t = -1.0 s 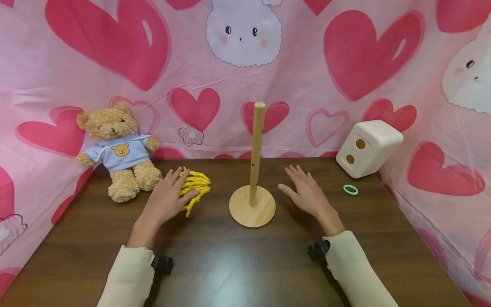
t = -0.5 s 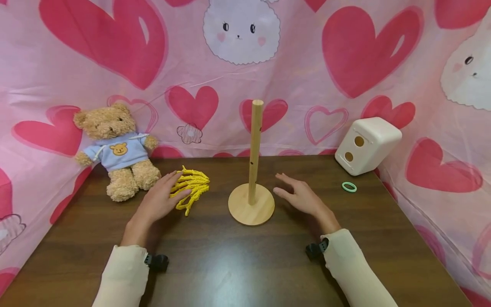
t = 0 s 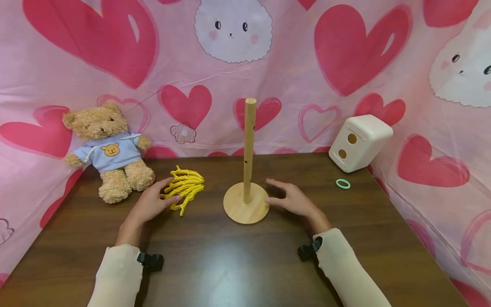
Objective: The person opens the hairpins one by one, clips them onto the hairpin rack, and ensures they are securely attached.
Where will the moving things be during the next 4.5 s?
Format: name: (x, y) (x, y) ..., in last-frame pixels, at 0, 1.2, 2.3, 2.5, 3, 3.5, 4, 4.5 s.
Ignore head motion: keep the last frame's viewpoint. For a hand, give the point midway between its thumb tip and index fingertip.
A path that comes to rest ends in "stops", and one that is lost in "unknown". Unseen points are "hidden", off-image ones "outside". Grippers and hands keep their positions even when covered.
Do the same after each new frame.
yellow hairpin: (181, 188) (180, 189) (179, 179) (183, 179) (194, 175) (207, 173) (221, 175) (238, 177)
left hand: (175, 188) (164, 198) (159, 184) (166, 183) (178, 182) (191, 178) (207, 178) (221, 180)
right hand: (266, 191) (264, 201) stops

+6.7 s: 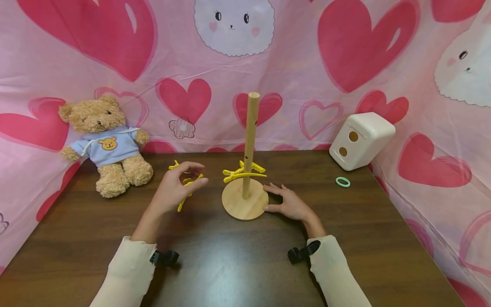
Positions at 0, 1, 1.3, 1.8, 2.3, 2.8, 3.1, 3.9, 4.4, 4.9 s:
yellow hairpin: (182, 178) (182, 178) (182, 178) (182, 178) (182, 178) (185, 178) (185, 177) (184, 165) (191, 165) (204, 166)
left hand: (205, 175) (169, 179) (166, 180) (167, 182) (167, 182) (169, 184) (168, 185) (165, 167) (171, 169) (184, 169)

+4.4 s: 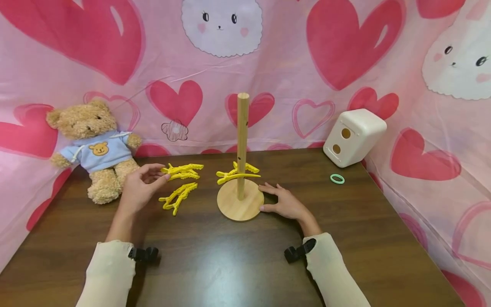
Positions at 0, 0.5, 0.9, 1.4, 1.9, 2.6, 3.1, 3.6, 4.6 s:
yellow hairpin: (183, 168) (196, 169) (204, 164) (213, 163) (225, 166) (238, 167) (239, 170) stops
left hand: (164, 172) (177, 172) (184, 170) (193, 166) (207, 168) (222, 169) (222, 171) (222, 171) (198, 176)

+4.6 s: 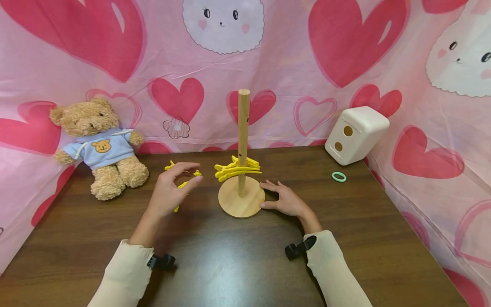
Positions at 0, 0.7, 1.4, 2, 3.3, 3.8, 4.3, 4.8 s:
yellow hairpin: (182, 187) (182, 187) (182, 187) (179, 185) (176, 180) (181, 172) (196, 163) (203, 158)
left hand: (199, 173) (173, 182) (165, 192) (165, 195) (160, 183) (163, 170) (178, 170) (185, 163)

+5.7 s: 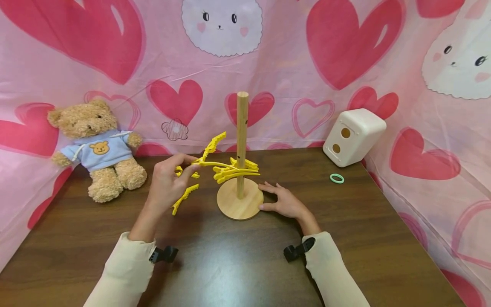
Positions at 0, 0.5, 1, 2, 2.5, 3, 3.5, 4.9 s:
yellow hairpin: (213, 159) (228, 161) (236, 163) stops
left hand: (197, 165) (212, 167) (220, 168) (219, 167) (213, 170) (201, 175) (182, 189) (169, 207)

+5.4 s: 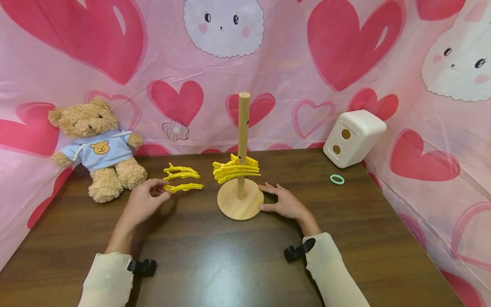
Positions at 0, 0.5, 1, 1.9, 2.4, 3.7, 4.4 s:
yellow hairpin: (183, 187) (191, 171) (196, 154) (223, 158) (235, 160) stops
left hand: (167, 189) (171, 179) (173, 162) (205, 164) (217, 166) stops

